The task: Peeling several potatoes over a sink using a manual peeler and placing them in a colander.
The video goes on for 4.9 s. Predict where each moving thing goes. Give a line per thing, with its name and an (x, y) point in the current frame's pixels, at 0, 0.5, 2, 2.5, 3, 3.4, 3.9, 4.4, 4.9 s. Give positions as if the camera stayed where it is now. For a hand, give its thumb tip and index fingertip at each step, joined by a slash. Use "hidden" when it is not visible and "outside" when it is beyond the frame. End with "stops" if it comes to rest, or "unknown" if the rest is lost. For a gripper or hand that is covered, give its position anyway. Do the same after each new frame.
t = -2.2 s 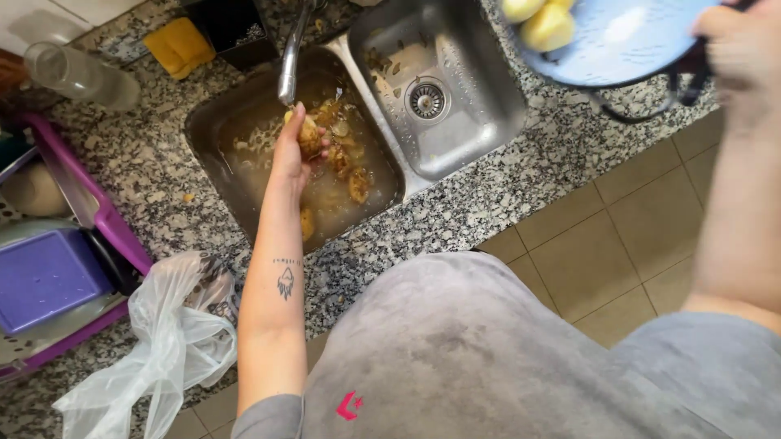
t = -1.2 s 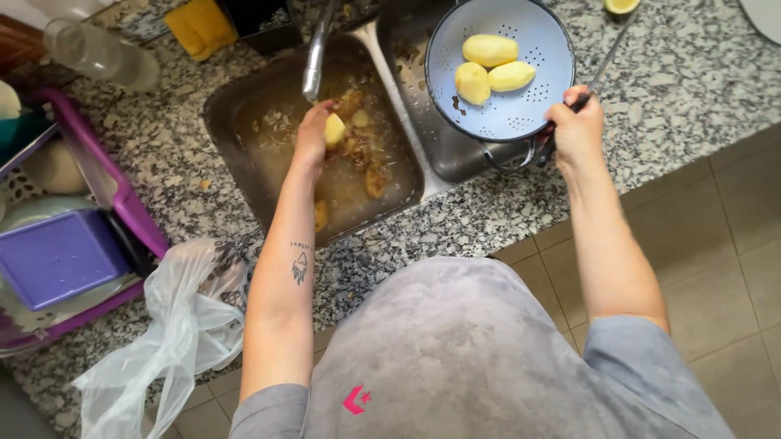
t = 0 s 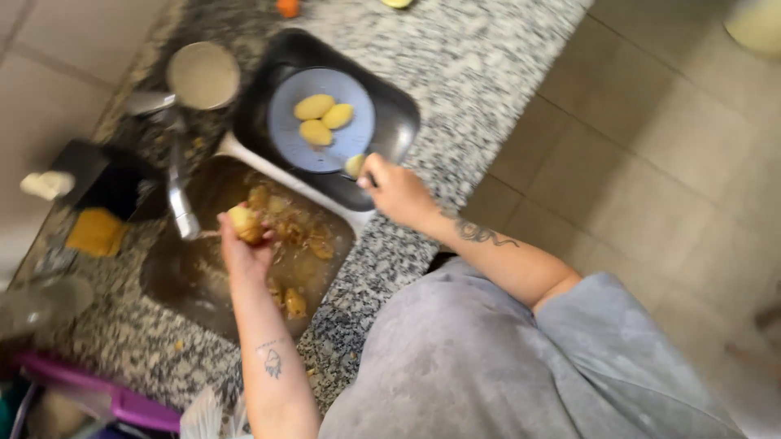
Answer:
partly peeled potato: (245, 223) (260, 221) (234, 253) (233, 262) (222, 252) (227, 249) (227, 245) (243, 245) (248, 244)
metal peeler with black handle: (360, 173) (410, 304) (237, 257) (249, 259) (212, 237) (235, 246) (237, 255) (230, 216) (239, 256)
left hand: (219, 213)/(245, 206) (249, 204)/(253, 197) (259, 257)/(236, 252) (260, 261)/(249, 259) (240, 252)/(207, 243) (205, 256)/(214, 236) (261, 250)/(210, 233) (273, 256)/(227, 236) (276, 246)/(259, 237)
right hand: (362, 182)/(368, 178) (436, 318)/(430, 304) (257, 253)/(235, 244) (268, 255)/(249, 250) (232, 240)/(212, 229) (246, 253)/(232, 240) (256, 252)/(236, 247) (251, 218)/(236, 211) (257, 252)/(239, 248)

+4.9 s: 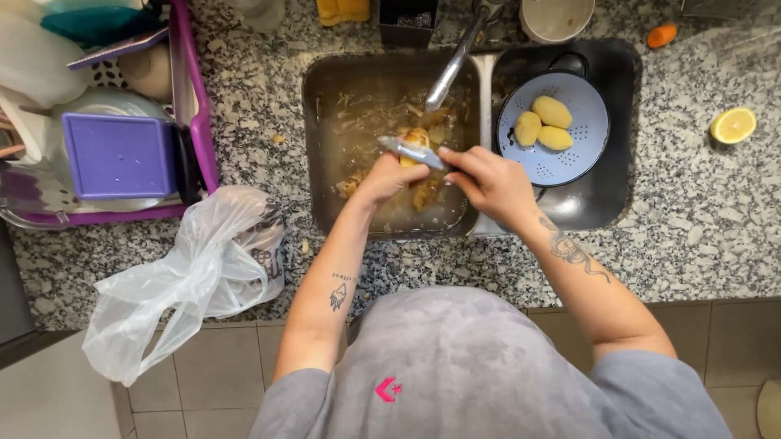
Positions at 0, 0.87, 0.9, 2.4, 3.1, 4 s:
metal peeler with black handle: (433, 161) (438, 151) (453, 134) (451, 150) (444, 157) (453, 138)
left hand: (432, 175)/(421, 150) (425, 171)/(426, 140) (426, 170)/(427, 139) (433, 168)/(410, 130) (424, 166)/(408, 124) (438, 165)/(414, 118)
right hand: (446, 175)/(443, 158) (463, 157)/(463, 143) (464, 153)/(463, 139) (464, 167)/(463, 148) (458, 172)/(451, 160) (465, 156)/(463, 137)

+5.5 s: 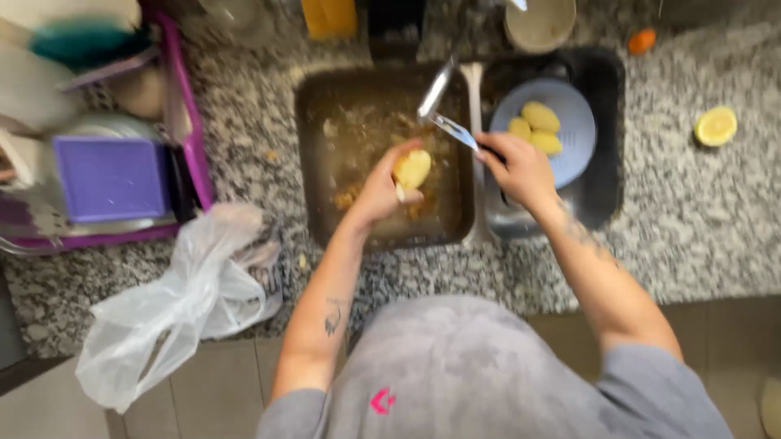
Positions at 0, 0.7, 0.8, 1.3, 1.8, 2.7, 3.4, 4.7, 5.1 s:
metal peeler with black handle: (469, 140) (445, 150) (464, 136) (468, 142) (467, 144) (441, 157) (422, 173) (431, 175) (457, 151)
left hand: (427, 201)/(416, 143) (433, 196)/(413, 146) (432, 199)/(415, 148) (426, 205)/(419, 145) (424, 206)/(419, 143) (429, 179)/(405, 139) (422, 182)/(413, 151) (418, 192)/(420, 146) (420, 201)/(417, 154)
right hand: (480, 155)/(478, 138) (455, 168)/(453, 156) (475, 154)/(471, 140) (477, 158)/(473, 141) (477, 160)/(473, 146) (452, 172)/(450, 153) (439, 191)/(434, 172) (444, 189)/(439, 172) (468, 167)/(464, 152)

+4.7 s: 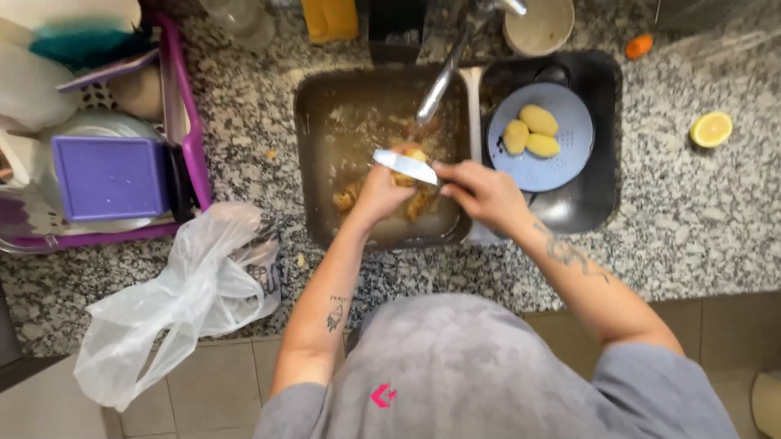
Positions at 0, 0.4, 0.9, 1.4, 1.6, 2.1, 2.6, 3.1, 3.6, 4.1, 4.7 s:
partly peeled potato: (409, 166) (406, 171) (401, 153) (399, 153) (401, 164) (408, 170) (417, 143) (411, 151) (405, 161) (410, 162) (408, 168)
metal peeler with black handle: (430, 176) (455, 152) (436, 152) (423, 174) (438, 156) (442, 165) (453, 154) (490, 161) (440, 164) (435, 160) (434, 166)
left hand: (416, 193)/(418, 147) (419, 202)/(416, 155) (420, 169)/(397, 131) (416, 186)/(403, 139) (419, 194)/(408, 146) (415, 204)/(410, 169) (396, 172)/(395, 162) (427, 165)/(420, 141) (420, 182)/(402, 149) (388, 139)/(417, 161) (438, 184)/(420, 157)
right hand: (442, 190)/(437, 173) (466, 168)/(462, 153) (446, 168)/(442, 151) (437, 191)/(433, 172) (454, 177)/(448, 164) (454, 179)/(450, 165) (460, 168)/(456, 151) (494, 175)/(496, 157) (449, 180)/(445, 158) (441, 179)/(439, 158) (446, 184)/(442, 166)

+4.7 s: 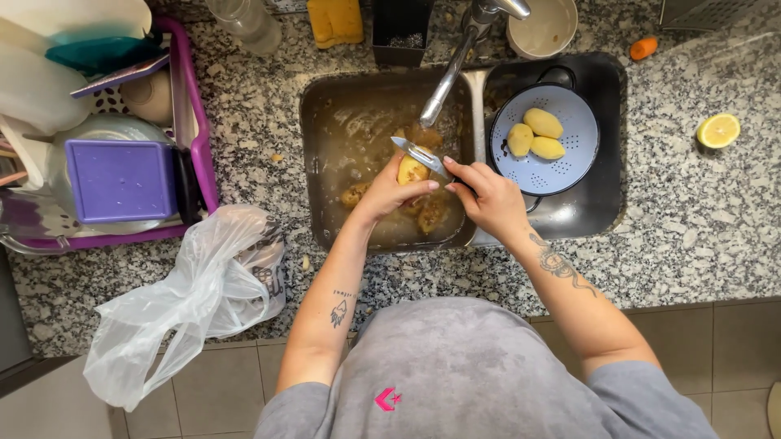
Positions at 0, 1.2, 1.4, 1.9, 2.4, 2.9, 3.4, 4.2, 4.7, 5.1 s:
partly peeled potato: (412, 168) (408, 165) (403, 162) (402, 159) (406, 161) (403, 170) (404, 166) (426, 124) (416, 149) (419, 144)
metal peeler with black handle: (438, 166) (465, 143) (465, 144) (429, 165) (473, 133) (460, 147) (457, 151) (452, 140) (442, 127) (439, 168)
left hand: (442, 184)/(425, 158) (429, 195)/(417, 164) (423, 190)/(411, 158) (423, 179)/(400, 148) (420, 181)/(405, 150) (418, 191)/(400, 154) (420, 200)/(424, 175) (432, 125)/(423, 119) (435, 173)/(416, 128) (432, 172)/(422, 131)
right hand: (450, 184)/(446, 166) (473, 162)/(471, 145) (470, 158)/(468, 142) (444, 186)/(440, 166) (479, 149)/(480, 137) (469, 161)/(465, 147) (470, 168)/(464, 154) (433, 134)/(439, 122) (449, 144)/(452, 126) (449, 182)/(448, 163)

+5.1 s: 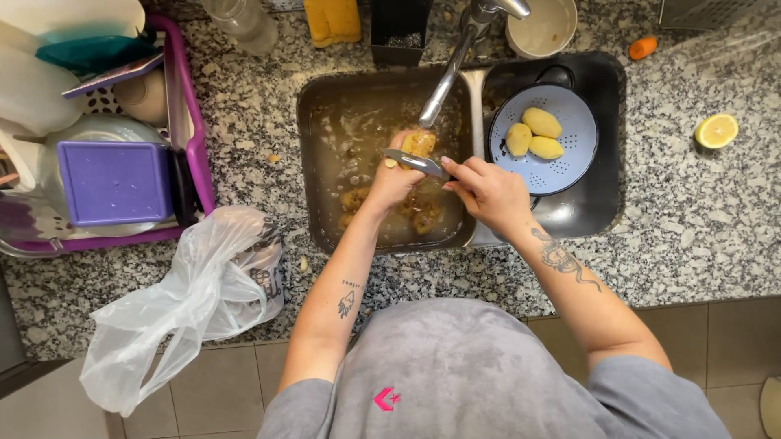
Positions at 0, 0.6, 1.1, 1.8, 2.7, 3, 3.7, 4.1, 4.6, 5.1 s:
partly peeled potato: (417, 146) (411, 152) (406, 152) (401, 158) (398, 164) (402, 159) (406, 164) (402, 172) (439, 147) (407, 140)
metal peeler with black handle: (437, 171) (431, 174) (453, 144) (455, 144) (435, 146) (419, 177) (454, 146) (438, 163) (450, 175) (435, 141)
left hand: (430, 174)/(420, 133) (418, 180)/(415, 142) (422, 173)/(415, 143) (381, 141)/(409, 148) (379, 150)/(390, 159) (383, 149)/(399, 157) (389, 152)/(415, 156) (394, 149)/(409, 158) (433, 120)/(445, 121) (383, 123)/(408, 122)
right hand: (447, 185)/(446, 166) (442, 185)/(439, 172) (462, 159)/(460, 142) (461, 160)/(460, 145) (439, 159)/(439, 139) (426, 190)/(424, 177) (462, 163)/(455, 145) (451, 179)/(443, 164) (459, 127)/(436, 138) (407, 140)/(423, 122)

